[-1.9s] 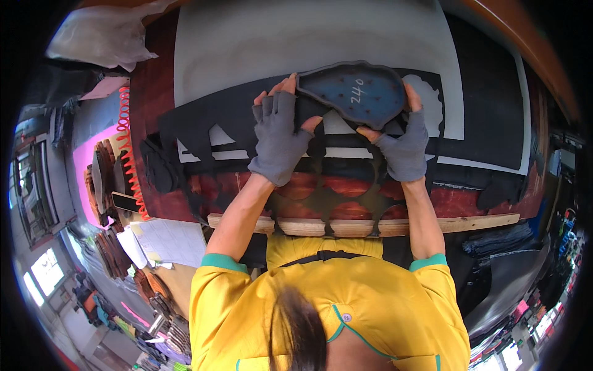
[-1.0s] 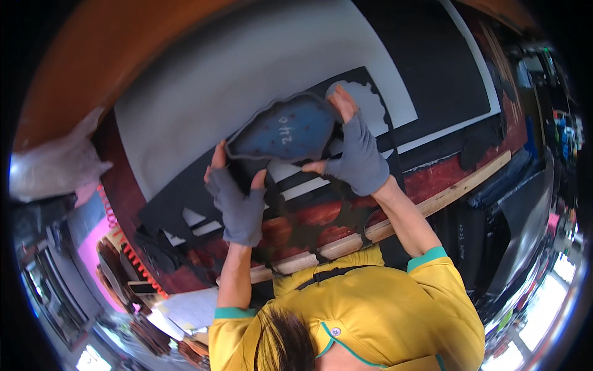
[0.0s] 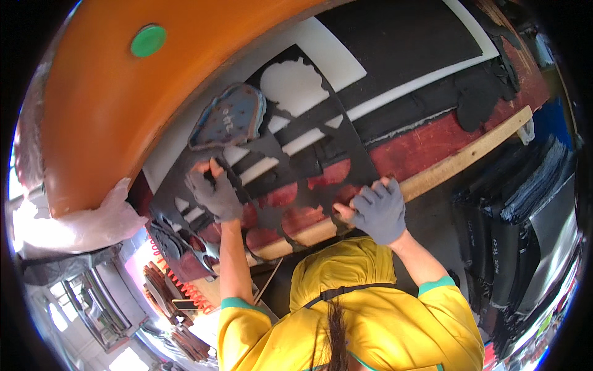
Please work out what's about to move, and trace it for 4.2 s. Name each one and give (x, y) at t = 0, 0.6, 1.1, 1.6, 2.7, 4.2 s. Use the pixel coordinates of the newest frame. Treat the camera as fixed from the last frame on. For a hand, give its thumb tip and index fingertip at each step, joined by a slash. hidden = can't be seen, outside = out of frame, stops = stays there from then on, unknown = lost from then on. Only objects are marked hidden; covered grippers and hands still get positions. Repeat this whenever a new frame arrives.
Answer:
blue metal cutting die marked 240: (228, 118) hidden hidden hidden (293, 197) (476, 129)
red sliding press table with cutting boards: (334, 176) (344, 167) (336, 165) (312, 195) (334, 295) (334, 295)
left hand: (213, 163)/(210, 165) (249, 108)/(164, 89) (274, 226)/(241, 216) (275, 223)/(266, 226) (275, 255)/(255, 243) (250, 253)/(256, 249)
right hand: (343, 207)/(362, 210) (332, 194)/(354, 197) (333, 192)/(353, 194) (340, 183)/(357, 186) (321, 235)/(287, 160) (471, 137)/(486, 109)

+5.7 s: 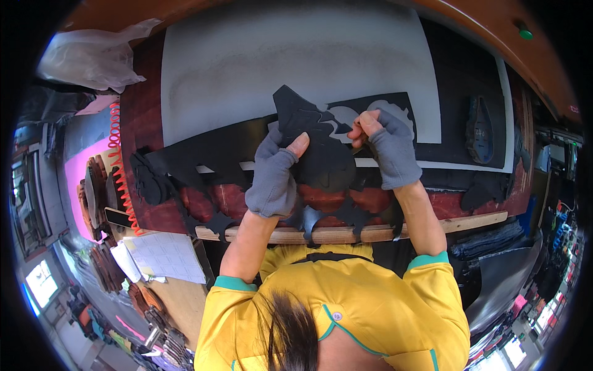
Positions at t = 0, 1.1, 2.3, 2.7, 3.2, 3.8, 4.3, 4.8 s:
stack of black sole-shaped rubber pieces: (315, 144) (313, 155) (288, 178) (264, 174) (281, 168) (270, 162) (270, 162) (264, 167)
left hand: (304, 137)/(303, 120) (266, 154)/(261, 151) (91, 230)/(90, 223) (219, 170)/(225, 147) (248, 170)/(245, 150) (219, 160)/(219, 149) (217, 162)/(223, 148) (201, 178)/(210, 157)
right hand: (361, 114)/(353, 125) (322, 146)/(322, 133) (297, 182)/(296, 157) (288, 184)/(279, 150) (297, 174)/(293, 140) (304, 167)/(310, 138) (302, 163)/(309, 135) (303, 179)/(312, 155)

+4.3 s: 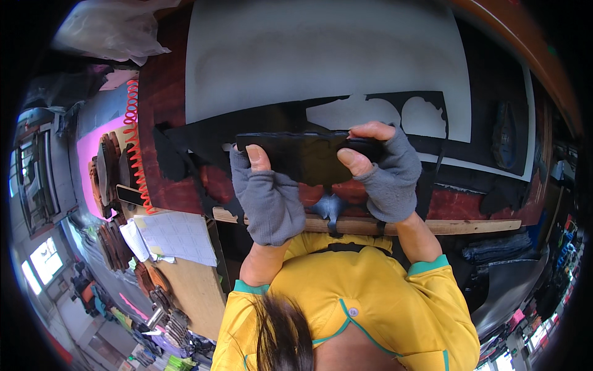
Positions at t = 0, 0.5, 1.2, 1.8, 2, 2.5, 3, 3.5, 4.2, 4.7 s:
black rubber sheet with cut-out holes: (273, 119) (273, 119) (273, 119) (273, 119) (273, 119) (256, 150) (299, 140) (318, 149) (370, 234) (380, 280)
stack of black sole-shaped rubber pieces: (309, 154) (305, 161) (298, 152) (308, 150) (308, 153) (158, 183) hidden hidden hidden hidden
left hand: (251, 148)/(256, 133) (234, 165)/(245, 143) (242, 159)/(240, 143) (262, 142)/(271, 128) (286, 159)/(276, 134) (145, 174)/(136, 167) (205, 131)/(183, 107) (227, 135)/(210, 124) (285, 260)/(293, 260) (416, 289)/(424, 295)
right hand: (342, 159)/(352, 131) (343, 177)/(357, 156) (336, 161)/(347, 125) (338, 140)/(349, 115) (339, 139)/(349, 114) (381, 108)/(391, 87) (386, 102)/(401, 84) (418, 130)/(433, 100) (399, 288)/(403, 283) (364, 353)/(366, 352)

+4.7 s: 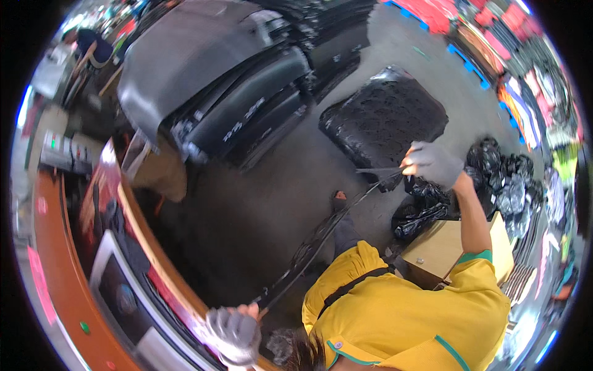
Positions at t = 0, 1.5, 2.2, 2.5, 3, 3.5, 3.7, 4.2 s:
black rubber sheet with cut-out holes: (320, 237) (377, 101) stops
large glossy black rubber sheet: hidden outside outside outside outside outside outside (187, 13)
left hand: (259, 311)/(252, 312) (319, 109)/(319, 105) (321, 7)/outside (321, 6)/outside (325, 0)/outside outside outside (176, 12)/(167, 14)
right hand: (410, 173)/(408, 170) (366, 101)/(368, 101) outside outside/(371, 3) outside outside outside (212, 32)/(215, 25)

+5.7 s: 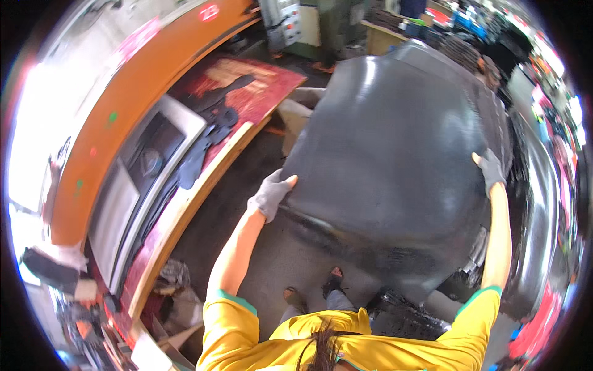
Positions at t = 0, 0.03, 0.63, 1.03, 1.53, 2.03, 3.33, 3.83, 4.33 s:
blue metal cutting die marked 240: (151, 161) (151, 161) (151, 161) (151, 161) (151, 161) (151, 161) hidden (155, 153) (123, 181)
large glossy black rubber sheet: (389, 162) (391, 156) (230, 220) (161, 257) (145, 240) (142, 233) (142, 223) (136, 218) (130, 218)
left hand: (298, 177)/(295, 171) (294, 182)/(289, 174) (131, 340)/(118, 333) (139, 337)/(135, 333) (105, 287)/(104, 289) (125, 294)/(127, 296) (108, 277)/(109, 281) (106, 270)/(105, 273) (113, 269)/(109, 266)
right hand: (471, 155)/(477, 148) (473, 155)/(479, 146) (329, 154)/(335, 113) (161, 202)/(159, 186) (129, 169)/(132, 159) (129, 224)/(123, 205) (141, 174)/(136, 155) (171, 159)/(167, 137) (135, 190)/(135, 167)

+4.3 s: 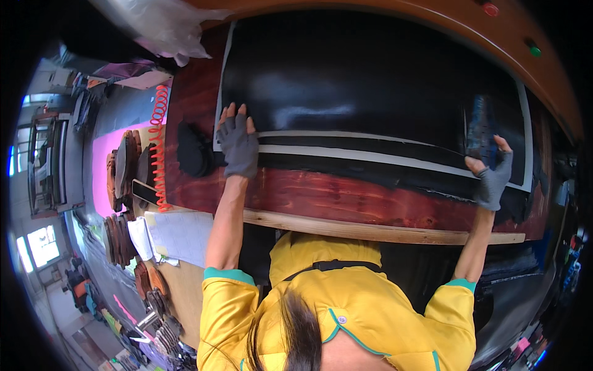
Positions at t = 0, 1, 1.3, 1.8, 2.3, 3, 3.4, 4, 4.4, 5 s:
blue metal cutting die marked 240: (480, 132) (251, 96) (249, 80) (254, 42) (254, 42) (254, 42) (254, 42) (248, 84) (299, 65) (303, 62)
red sliding press table with cutting boards: (357, 199) (357, 199) (357, 199) (355, 155) (359, 125) (406, 107) (406, 144) (343, 200) stops
left hand: (249, 120)/(243, 105) (249, 135)/(235, 119) (250, 120)/(232, 106) (255, 68)/(236, 59) (320, 116)/(312, 113) (305, 110)/(299, 103) (278, 117)/(267, 104) (257, 121)/(234, 105) (258, 115)/(234, 99) (282, 106)/(281, 93)
right hand: (469, 159)/(492, 136) (264, 138)/(275, 104) (257, 117)/(270, 87) (277, 79)/(295, 51) outside (318, 100)/(328, 106) (307, 130)/(317, 128) (242, 104)/(256, 61) (290, 101)/(306, 46) (298, 98)/(323, 61)

